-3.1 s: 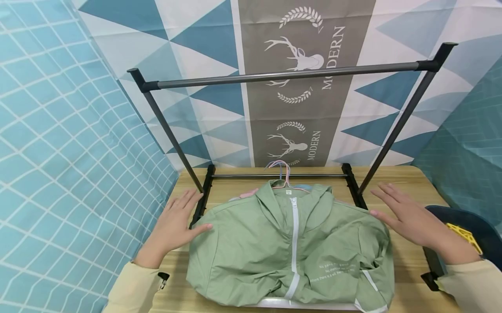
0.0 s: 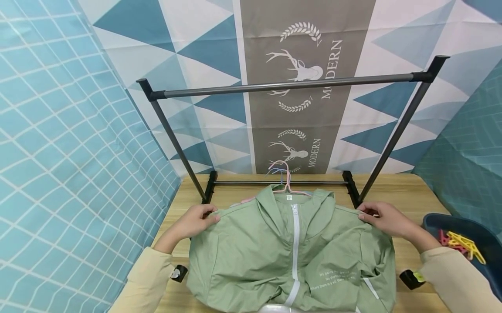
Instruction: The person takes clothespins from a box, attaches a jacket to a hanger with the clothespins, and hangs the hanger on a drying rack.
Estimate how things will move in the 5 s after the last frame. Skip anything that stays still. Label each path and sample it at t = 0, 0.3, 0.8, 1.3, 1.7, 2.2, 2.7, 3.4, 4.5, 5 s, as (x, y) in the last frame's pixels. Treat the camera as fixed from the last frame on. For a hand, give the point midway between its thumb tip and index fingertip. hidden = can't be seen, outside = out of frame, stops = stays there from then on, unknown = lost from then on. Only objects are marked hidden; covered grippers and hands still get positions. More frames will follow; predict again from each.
pink clothes hanger: (288, 186) (288, 184) (289, 179) (291, 177) (292, 176) (290, 174) (289, 169) (288, 170) (294, 170) (294, 166)
left hand: (213, 220) (212, 221) (210, 219) (210, 219) (210, 218) (209, 219) (207, 215) (207, 210) (208, 208) (199, 207)
right hand: (356, 218) (357, 216) (360, 213) (364, 213) (367, 214) (368, 210) (370, 203) (374, 201) (366, 204) (368, 200)

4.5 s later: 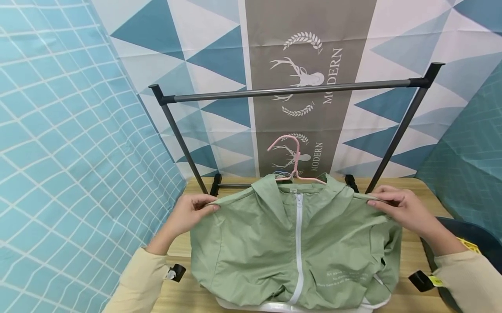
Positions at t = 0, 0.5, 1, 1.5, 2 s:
right hand: (366, 204) (368, 199) (371, 198) (369, 199) (379, 198)

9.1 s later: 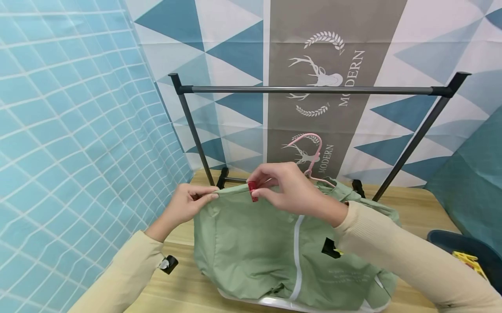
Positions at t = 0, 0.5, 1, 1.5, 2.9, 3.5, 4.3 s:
red clothespin: (253, 190) (237, 180) (230, 182) (222, 186) stops
right hand: (247, 192) (230, 179) (220, 179) (213, 183) (346, 189) stops

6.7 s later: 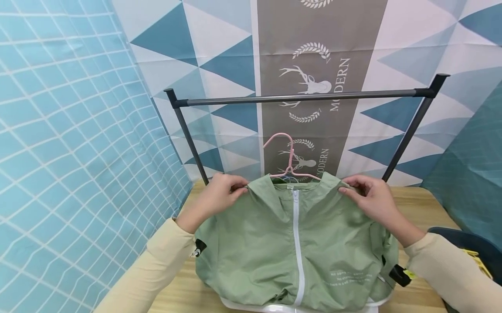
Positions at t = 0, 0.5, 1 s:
right hand: (337, 189) (338, 191) (363, 196)

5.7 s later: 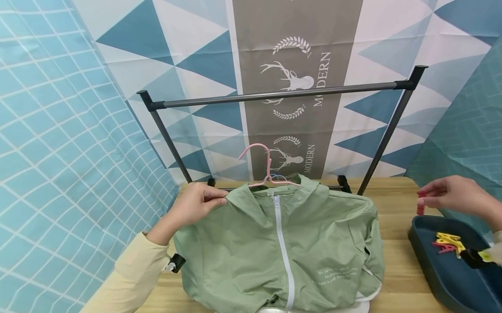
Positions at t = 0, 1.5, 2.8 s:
red clothespin: (421, 204) (351, 189) (348, 191)
right hand: (420, 201) (354, 183) (349, 185)

